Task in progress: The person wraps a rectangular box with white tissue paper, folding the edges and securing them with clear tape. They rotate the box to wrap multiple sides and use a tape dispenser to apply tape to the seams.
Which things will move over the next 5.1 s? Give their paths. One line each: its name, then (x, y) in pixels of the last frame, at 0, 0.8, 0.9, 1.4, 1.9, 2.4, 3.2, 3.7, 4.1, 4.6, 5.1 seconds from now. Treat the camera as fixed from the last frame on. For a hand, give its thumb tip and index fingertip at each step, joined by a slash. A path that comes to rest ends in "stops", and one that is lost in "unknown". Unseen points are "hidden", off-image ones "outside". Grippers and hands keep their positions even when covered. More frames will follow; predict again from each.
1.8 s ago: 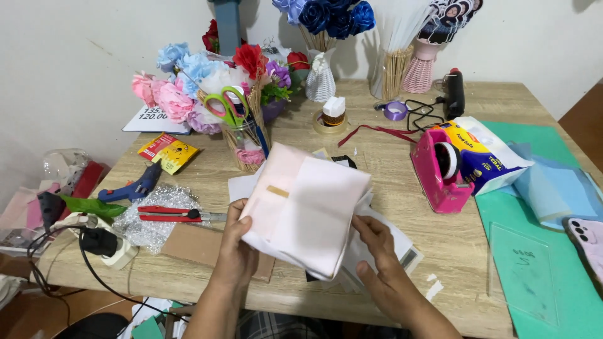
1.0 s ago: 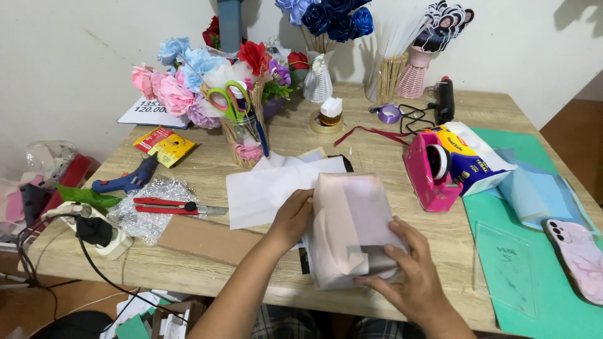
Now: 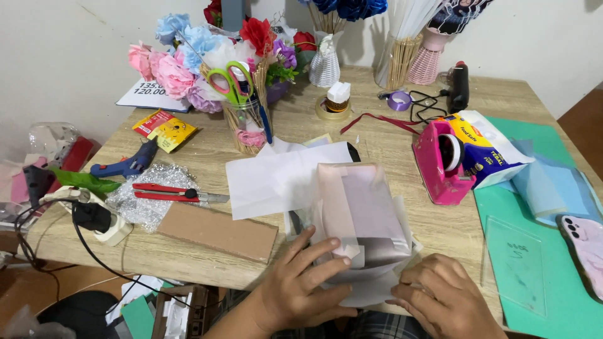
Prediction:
box wrapped in white tissue paper: (360, 224) (362, 218) stops
left hand: (362, 314)/(346, 291) (354, 274)/(333, 281) (351, 271)/(334, 279) (344, 253)/(362, 250) (340, 255)/(360, 254) (338, 251)/(359, 252) (338, 255)/(359, 253) (338, 254)/(358, 253) (337, 255)/(356, 253) (341, 254)/(357, 252) (335, 256)/(357, 251)
right hand: (392, 297)/(394, 289) (383, 271)/(397, 270) (385, 269)/(399, 269) (415, 256)/(434, 237) (472, 166)/(462, 173) (476, 169)/(473, 176) (465, 182)/(466, 190) (457, 191)/(461, 188) (464, 212)/(464, 205) (424, 280)/(437, 244) (403, 266)/(393, 253)

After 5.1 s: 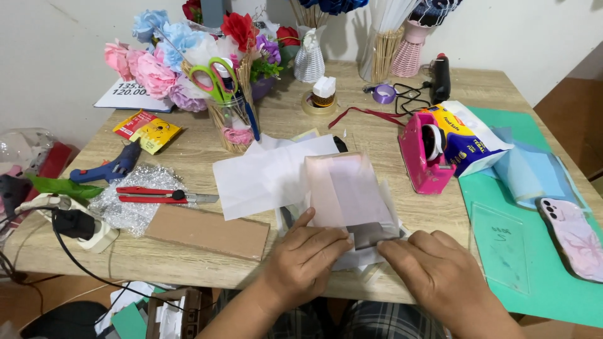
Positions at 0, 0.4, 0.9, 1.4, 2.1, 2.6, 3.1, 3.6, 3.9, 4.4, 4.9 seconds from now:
right hand: (394, 254)/(384, 241) (383, 242)/(403, 236) (465, 173)/(476, 174) (445, 158)/(442, 166) (452, 162)/(448, 170) (447, 167)/(444, 181) (442, 172)/(445, 177) (437, 174)/(443, 177) (441, 173)/(443, 178) (441, 172)/(445, 181) (431, 176)/(437, 185)

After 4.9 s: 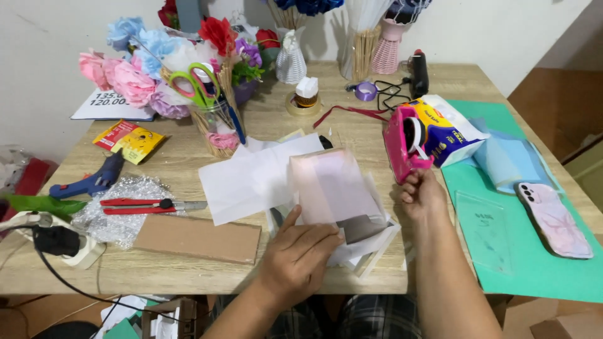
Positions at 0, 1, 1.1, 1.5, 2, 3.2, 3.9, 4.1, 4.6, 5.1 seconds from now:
box wrapped in white tissue paper: (336, 202) (334, 202) (332, 201) (331, 203) (335, 203) (338, 199) (308, 176) (306, 175) (261, 152) (262, 156)
pink tape dispenser: (406, 144) (398, 153) (398, 153) (398, 153) (408, 147) (415, 141) (413, 142) (414, 143) (415, 143) (397, 133)
left hand: (325, 243)/(339, 239) (329, 245)/(336, 237) (329, 246)/(336, 236) (320, 244)/(337, 240) (311, 246)/(335, 237) (349, 278)/(312, 271) (335, 216)/(261, 217) (328, 216)/(238, 192) (268, 194)/(159, 176) (269, 185)/(190, 145)
right hand: (415, 169)/(421, 178) (347, 267)/(336, 241) (362, 246)/(340, 235) (346, 244)/(387, 218) (419, 145)/(437, 138) (414, 137)/(462, 114) (406, 162)/(441, 120) (405, 162)/(439, 120) (406, 165)/(437, 122) (395, 159)/(428, 114)

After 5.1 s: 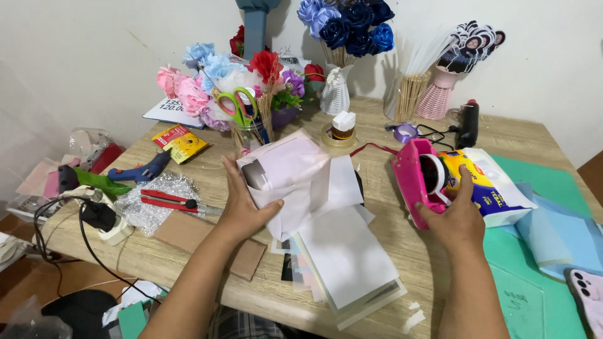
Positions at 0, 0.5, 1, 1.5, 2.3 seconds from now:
pink tape dispenser: (421, 183) (362, 190) stops
left hand: (283, 207)/(222, 157) (352, 218)/(369, 204) (349, 241)/(379, 219) (350, 239)/(378, 220) (354, 244)/(377, 221)
right hand: (418, 209)/(462, 170) (370, 221)/(395, 174) (374, 226)/(389, 178) (373, 231)/(389, 180) (377, 204)/(388, 181)

